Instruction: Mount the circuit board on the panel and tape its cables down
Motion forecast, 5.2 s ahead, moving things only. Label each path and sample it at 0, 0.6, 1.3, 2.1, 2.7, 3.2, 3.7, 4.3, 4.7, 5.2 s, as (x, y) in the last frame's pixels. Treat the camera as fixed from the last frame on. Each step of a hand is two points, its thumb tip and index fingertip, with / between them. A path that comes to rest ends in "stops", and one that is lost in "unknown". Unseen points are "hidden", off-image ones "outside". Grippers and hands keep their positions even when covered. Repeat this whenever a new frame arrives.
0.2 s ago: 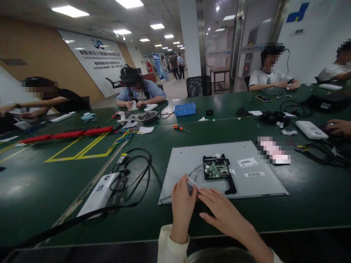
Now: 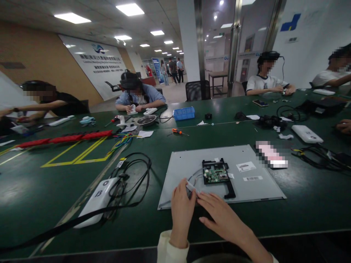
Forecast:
left hand: (192, 190)/(189, 180) (191, 189)/(188, 180) (194, 189)/(190, 181) (192, 192)/(189, 182) (195, 195)/(197, 197) (192, 192)/(193, 192) (192, 193)/(187, 182) (190, 197)/(186, 187) (192, 198)/(186, 186) (193, 198)/(189, 187)
right hand: (202, 221)/(195, 201) (201, 220)/(195, 202) (203, 220)/(198, 202) (204, 221)/(196, 204) (221, 224)/(210, 212) (242, 194)/(237, 186) (239, 197)/(235, 183) (238, 199)/(234, 182) stops

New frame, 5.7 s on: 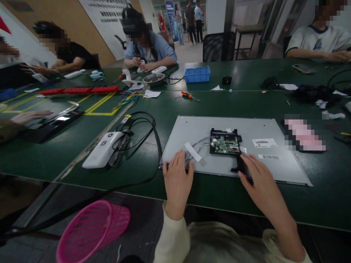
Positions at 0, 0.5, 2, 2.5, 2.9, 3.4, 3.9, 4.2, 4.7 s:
long white tape strip: (193, 151) (193, 151) (193, 151) (193, 151) (193, 151) (188, 148) (181, 133) stops
small white tape piece: (229, 130) (229, 130) (229, 132) (244, 123) (257, 133) stops
left hand: (190, 163)/(188, 152) (191, 166)/(187, 155) (191, 167)/(186, 155) (191, 168)/(187, 155) (190, 167)/(185, 153) (191, 156)/(195, 153) (174, 140)/(181, 137) (194, 151)/(199, 143) (206, 161)/(206, 150)
right hand: (240, 174)/(240, 157) (254, 166)/(248, 157) (234, 136)/(231, 132) (247, 127)/(242, 125) (273, 143)/(264, 135) (261, 166)/(254, 157) (262, 167)/(255, 159) (261, 167)/(254, 159) (251, 172)/(245, 161)

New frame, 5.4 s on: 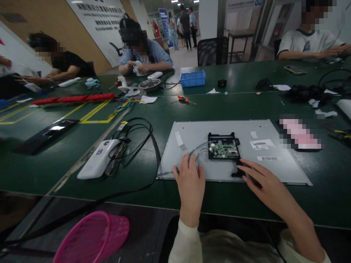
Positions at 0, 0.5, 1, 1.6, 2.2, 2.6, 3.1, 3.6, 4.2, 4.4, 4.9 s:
small white tape piece: (269, 142) (269, 142) (269, 142) (269, 142) (269, 142) (264, 144) (244, 151) (243, 152) (241, 151) stops
left hand: (198, 166)/(196, 156) (189, 166)/(187, 158) (187, 166)/(189, 160) (189, 166)/(190, 158) (195, 169)/(197, 158) (197, 169)/(200, 158) (244, 165)/(245, 153) (241, 167)/(242, 151) stops
right hand: (246, 179)/(237, 167) (246, 178)/(237, 167) (246, 179)/(237, 167) (246, 179)/(237, 167) (269, 149)/(267, 142) (266, 147)/(266, 147) (245, 148)/(244, 148) (245, 151)/(243, 151) (243, 152)/(240, 151) stops

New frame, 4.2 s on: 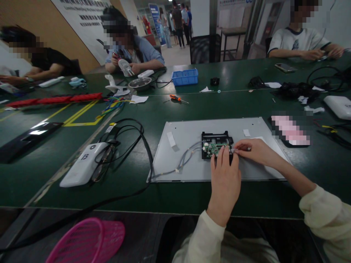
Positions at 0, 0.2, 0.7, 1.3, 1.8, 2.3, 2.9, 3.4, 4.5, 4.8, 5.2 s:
long white tape strip: (172, 140) (172, 140) (172, 140) (172, 140) (172, 140) (172, 140) (172, 140) (172, 140) (176, 143) (181, 140) (185, 142)
small white tape piece: (246, 132) (246, 132) (246, 132) (247, 133) (246, 131) (222, 129) (220, 133) stops
left hand: (234, 168)/(238, 154) (234, 168)/(238, 154) (235, 168)/(237, 153) (235, 166)/(233, 149) (234, 166)/(229, 150) (236, 167)/(228, 152) (236, 167)/(229, 151) (210, 142)/(209, 135) (171, 140)/(175, 136) (172, 139)/(176, 137) (178, 134)/(181, 132)
right hand: (237, 152)/(233, 151) (236, 151)/(233, 151) (237, 152)/(233, 150) (251, 139)/(247, 133) (250, 134)/(246, 135) (227, 131)/(223, 131) (224, 136)/(220, 135) (225, 137)/(218, 136) (226, 139)/(219, 138) (227, 137)/(221, 136) (225, 141)/(217, 139)

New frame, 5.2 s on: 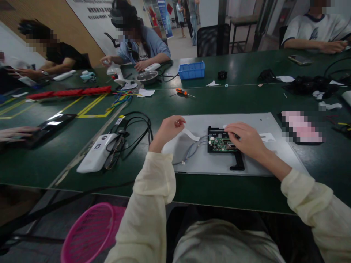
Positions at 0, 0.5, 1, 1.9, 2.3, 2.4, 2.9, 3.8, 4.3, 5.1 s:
long white tape strip: (190, 134) (196, 145) (193, 147) (196, 149) (195, 151) stops
left hand: (184, 127)/(186, 125) (191, 133)/(193, 131) (191, 140)/(195, 139) (196, 152)/(194, 148) (194, 145)/(190, 146) (193, 145)/(190, 146) (191, 146)/(191, 146) (191, 147)/(190, 146) (194, 151)/(190, 145) (198, 146)/(199, 143)
right hand: (231, 135)/(223, 133) (221, 144)/(214, 139) (203, 184)/(195, 161) (202, 182)/(195, 162) (203, 181)/(199, 166) (203, 181)/(200, 168) (204, 179)/(202, 171) (209, 168)/(205, 164) (231, 135)/(225, 134) (243, 148)/(241, 145)

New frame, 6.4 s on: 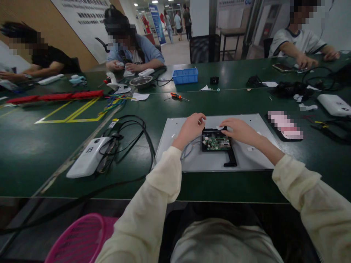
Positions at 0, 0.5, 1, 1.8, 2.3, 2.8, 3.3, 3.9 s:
small white tape piece: (219, 128) (227, 117) (231, 126) (228, 124) (216, 125) stops
left hand: (203, 122)/(206, 121) (206, 130)/(210, 129) (205, 130)/(210, 130) (205, 129)/(207, 130) (203, 128)/(207, 126) (203, 129)/(207, 127) (206, 128)/(210, 126) (218, 135)/(220, 134)
right hand: (223, 131)/(219, 128) (231, 122)/(226, 121) (237, 126)/(231, 126) (232, 124)/(230, 125) (220, 125)/(219, 127) (218, 131)/(216, 131) (244, 130)/(242, 127) (245, 136)/(241, 132)

